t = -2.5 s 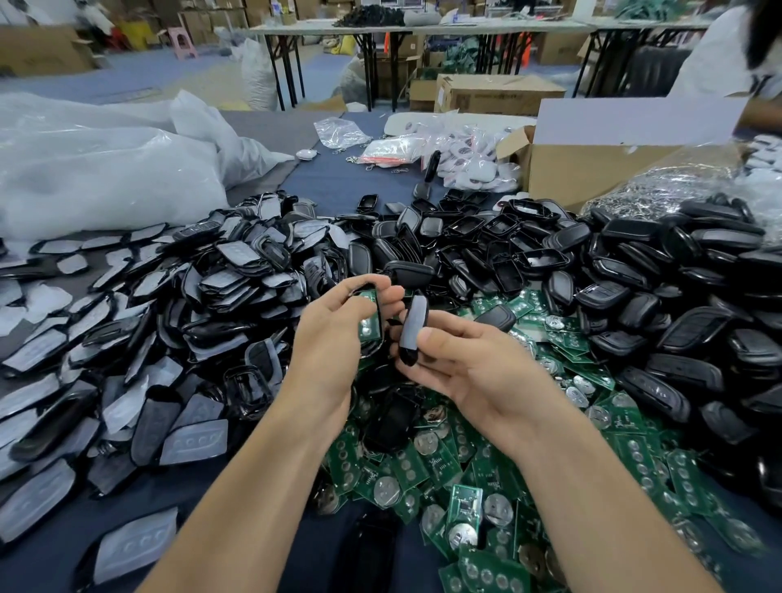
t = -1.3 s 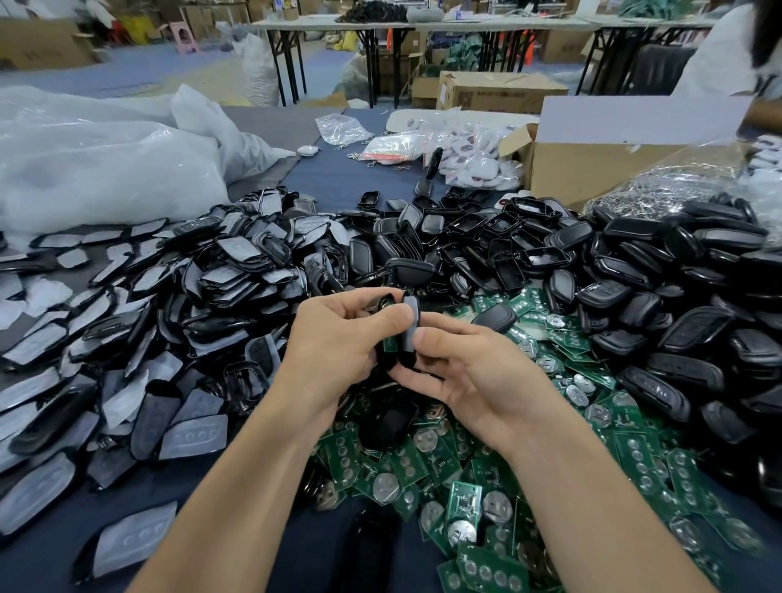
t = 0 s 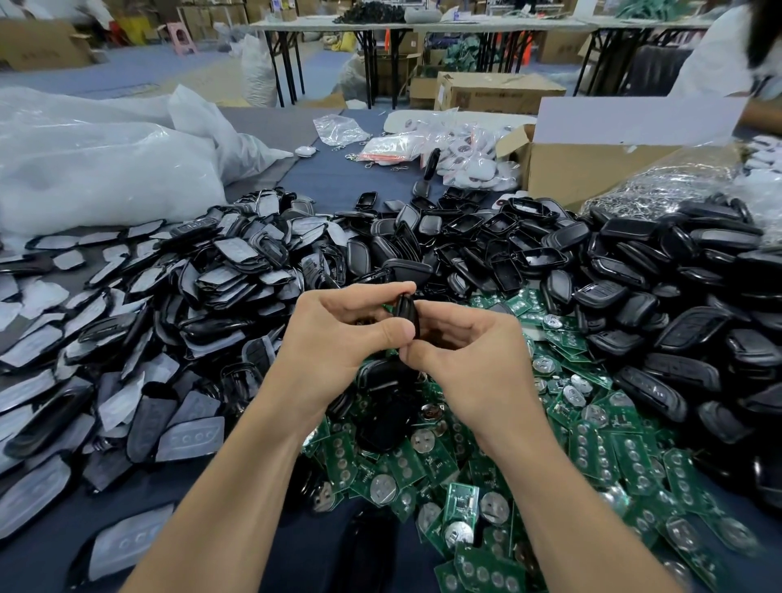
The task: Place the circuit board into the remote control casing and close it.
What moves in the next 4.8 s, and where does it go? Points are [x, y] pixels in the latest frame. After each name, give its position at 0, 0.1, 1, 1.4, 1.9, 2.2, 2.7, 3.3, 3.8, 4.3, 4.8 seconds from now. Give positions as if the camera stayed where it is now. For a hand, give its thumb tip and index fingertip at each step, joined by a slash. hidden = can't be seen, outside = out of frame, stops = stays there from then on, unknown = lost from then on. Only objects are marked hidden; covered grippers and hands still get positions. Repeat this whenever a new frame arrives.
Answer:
black remote casing half: [401, 320] [400, 320] [416, 328] [422, 325] [421, 321] [409, 311] [395, 318] [406, 320] hidden hidden hidden
left hand: [426, 330]/[416, 278] [419, 327]/[417, 279] [404, 310]/[405, 296] [414, 311]/[417, 294] [413, 313]/[415, 293] [410, 298]/[424, 288] [382, 278]/[422, 294] [353, 272]/[420, 300] [366, 282]/[398, 298] [389, 292]/[405, 286] [379, 288]/[403, 288]
right hand: [392, 348]/[401, 301] [392, 346]/[401, 299] [431, 317]/[419, 297] [427, 328]/[427, 306] [423, 327]/[416, 309] [421, 316]/[415, 308] [405, 328]/[400, 321] [408, 346]/[404, 333] [495, 326]/[487, 289] [485, 307]/[477, 332] [501, 313]/[499, 337]

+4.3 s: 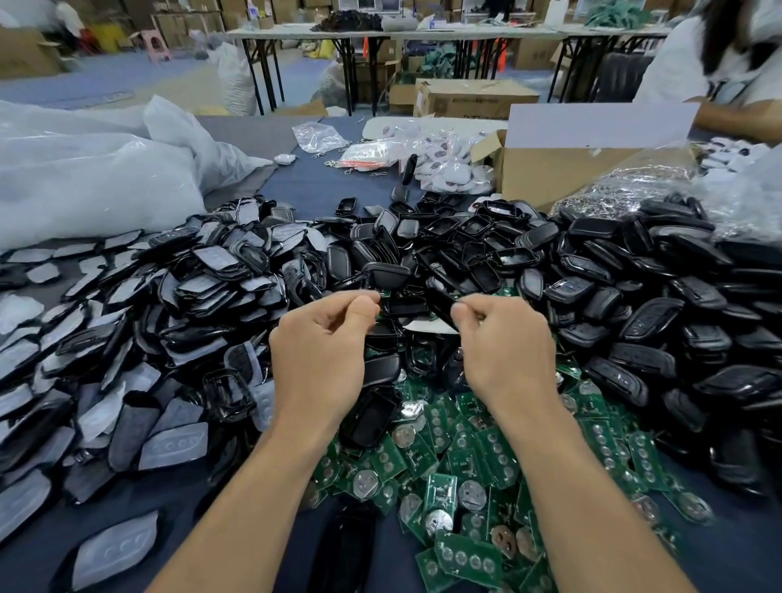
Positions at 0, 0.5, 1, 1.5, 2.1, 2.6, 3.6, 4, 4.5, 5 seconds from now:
black remote casing half: hidden [364, 314] [362, 339] [364, 335] [375, 341] [387, 331] [408, 314] [404, 320] [395, 330] [397, 334]
green circuit board: hidden hidden hidden [442, 313] [436, 296] [402, 323] [410, 326] [409, 331] [401, 337] [402, 339]
left hand: [368, 294]/[383, 288] [358, 291]/[380, 290] [362, 305]/[398, 311] [354, 291]/[392, 284] [365, 296]/[402, 297] [384, 297]/[398, 272] [404, 358]/[415, 313] [399, 363]/[422, 322] [388, 367]/[415, 323] [391, 371]/[419, 324]
right hand: [461, 306]/[455, 330] [477, 312]/[476, 334] [464, 358]/[456, 349] [437, 316]/[452, 326] [436, 316]/[446, 299] [412, 316]/[403, 300] [422, 312]/[425, 311] [420, 317]/[421, 320] [415, 321]/[419, 324] [414, 323]/[418, 327]

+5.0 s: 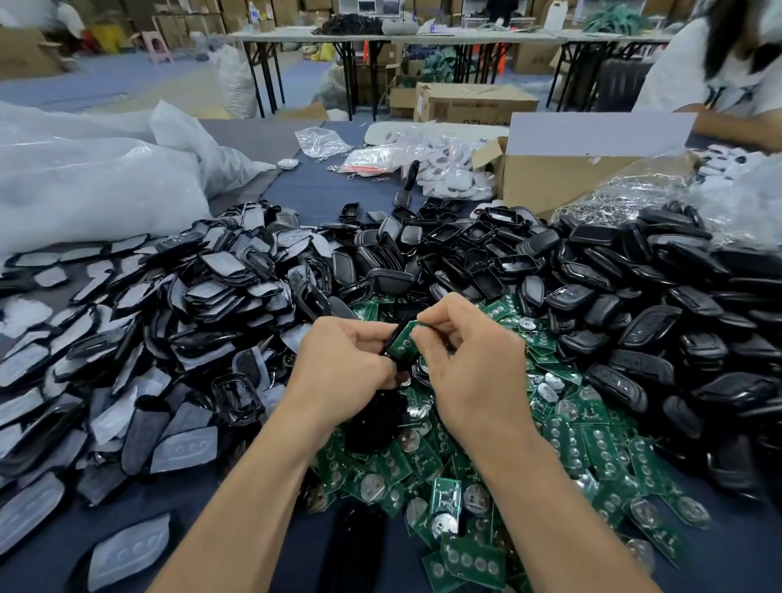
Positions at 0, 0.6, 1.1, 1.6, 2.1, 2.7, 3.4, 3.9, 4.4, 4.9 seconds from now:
black remote casing half: [400, 339] [408, 343] [393, 374] [402, 379] [159, 334] [81, 379] [108, 375] [142, 370] [144, 365] [144, 373]
green circuit board: [404, 344] [415, 350] [399, 378] [402, 387] [158, 328] [77, 374] [106, 369] [139, 364] [140, 360] [141, 367]
grey button pad: hidden hidden hidden hidden hidden hidden hidden hidden [233, 388] [229, 407]
left hand: [394, 375]/[422, 330] [415, 366]/[424, 326] [407, 410]/[414, 351] [398, 402]/[425, 358] [170, 342]/[145, 315] [95, 381]/[60, 353] [123, 382]/[93, 346] [154, 379]/[121, 342] [161, 375]/[130, 337] [156, 380]/[128, 342]
right hand: [417, 328]/[421, 332] [427, 341]/[428, 339] [413, 368]/[418, 360] [413, 377]/[404, 371] [292, 360]/[272, 357] [218, 347]/[202, 321] [292, 355]/[260, 352] [323, 356]/[296, 314] [268, 384]/[291, 378] [293, 382]/[296, 390]

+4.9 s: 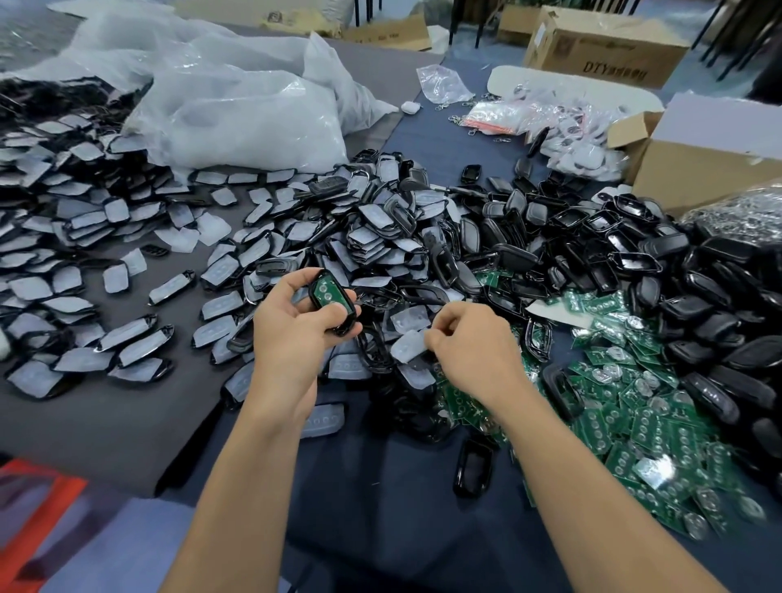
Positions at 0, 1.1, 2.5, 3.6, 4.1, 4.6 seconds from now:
black remote casing half: [332, 303] [289, 299] [468, 345] [499, 361] [506, 375] [524, 396]
green circuit board: [331, 298] [287, 295] [467, 341] [498, 359] hidden hidden
black remote cover with grey button pad: hidden hidden [512, 374] [514, 366] [514, 374] [528, 395]
grey button pad: [409, 346] hidden [486, 366] stops
left hand: [340, 310]/[324, 277] [299, 305]/[281, 276] [486, 357]/[497, 326] [493, 370]/[531, 339] [491, 390]/[514, 358] [510, 406]/[527, 366]
right hand: [429, 330]/[433, 338] [336, 285]/[335, 280] [492, 394]/[502, 349] [507, 398]/[517, 360] [505, 414]/[514, 369] [518, 433]/[534, 379]

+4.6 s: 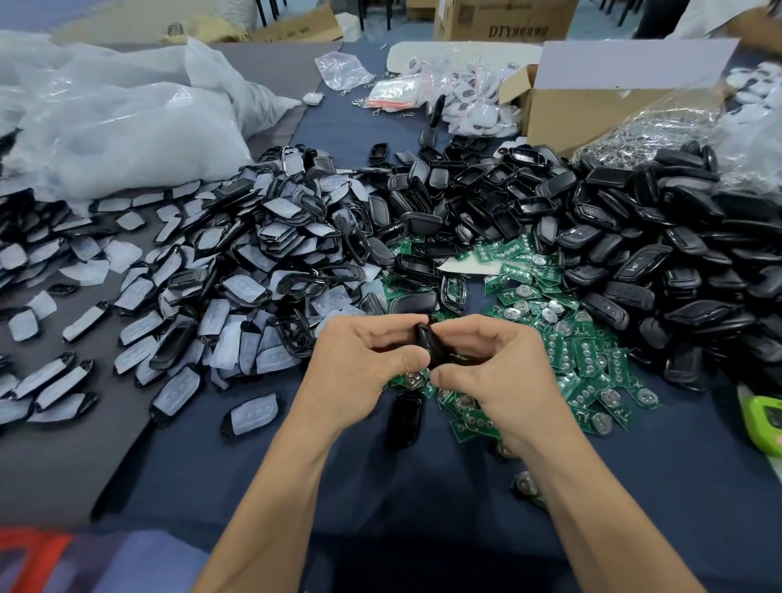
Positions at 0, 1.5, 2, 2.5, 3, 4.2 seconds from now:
black remote casing half: [429, 346] [434, 352] [436, 343] [436, 327] [427, 313] [727, 241]
black remote cover with grey button pad: [433, 344] [436, 350] [440, 338] [443, 321] [430, 310] [727, 238]
left hand: [422, 358]/[428, 318] [417, 332]/[427, 317] [419, 321]/[431, 312] [436, 286]/[463, 313] [407, 277]/[452, 300] [424, 329]/[397, 250]
right hand: [429, 380]/[431, 328] [438, 374]/[424, 339] [436, 340]/[425, 322] [429, 343]/[421, 340] [414, 342]/[404, 338] [516, 300]/[497, 300]

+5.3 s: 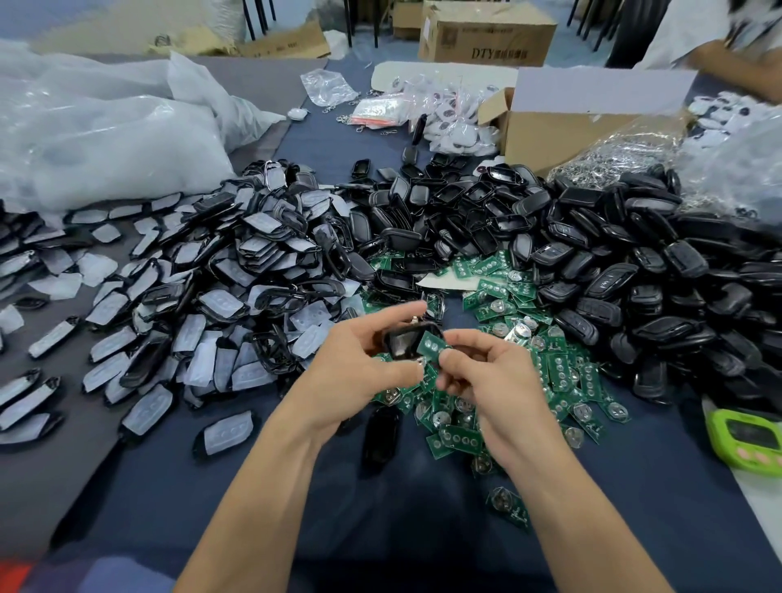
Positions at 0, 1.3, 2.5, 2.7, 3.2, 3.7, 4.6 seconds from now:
black remote casing half: [407, 339] [413, 329] [413, 359] [391, 342] [201, 328] [192, 325] [370, 341]
green circuit board: [431, 351] [419, 342] [416, 364] [391, 341] [195, 321] [185, 316] [370, 340]
left hand: [419, 369]/[429, 309] [403, 357]/[424, 358] [423, 381]/[435, 376] [398, 362]/[406, 362] [221, 326]/[216, 325] [210, 318]/[201, 311] [402, 351]/[403, 354]
right hand: [439, 360]/[440, 340] [429, 331]/[424, 326] [418, 357]/[419, 349] [417, 340]/[413, 329] [297, 343]/[279, 343] [252, 366]/[249, 361] [412, 358]/[421, 359]

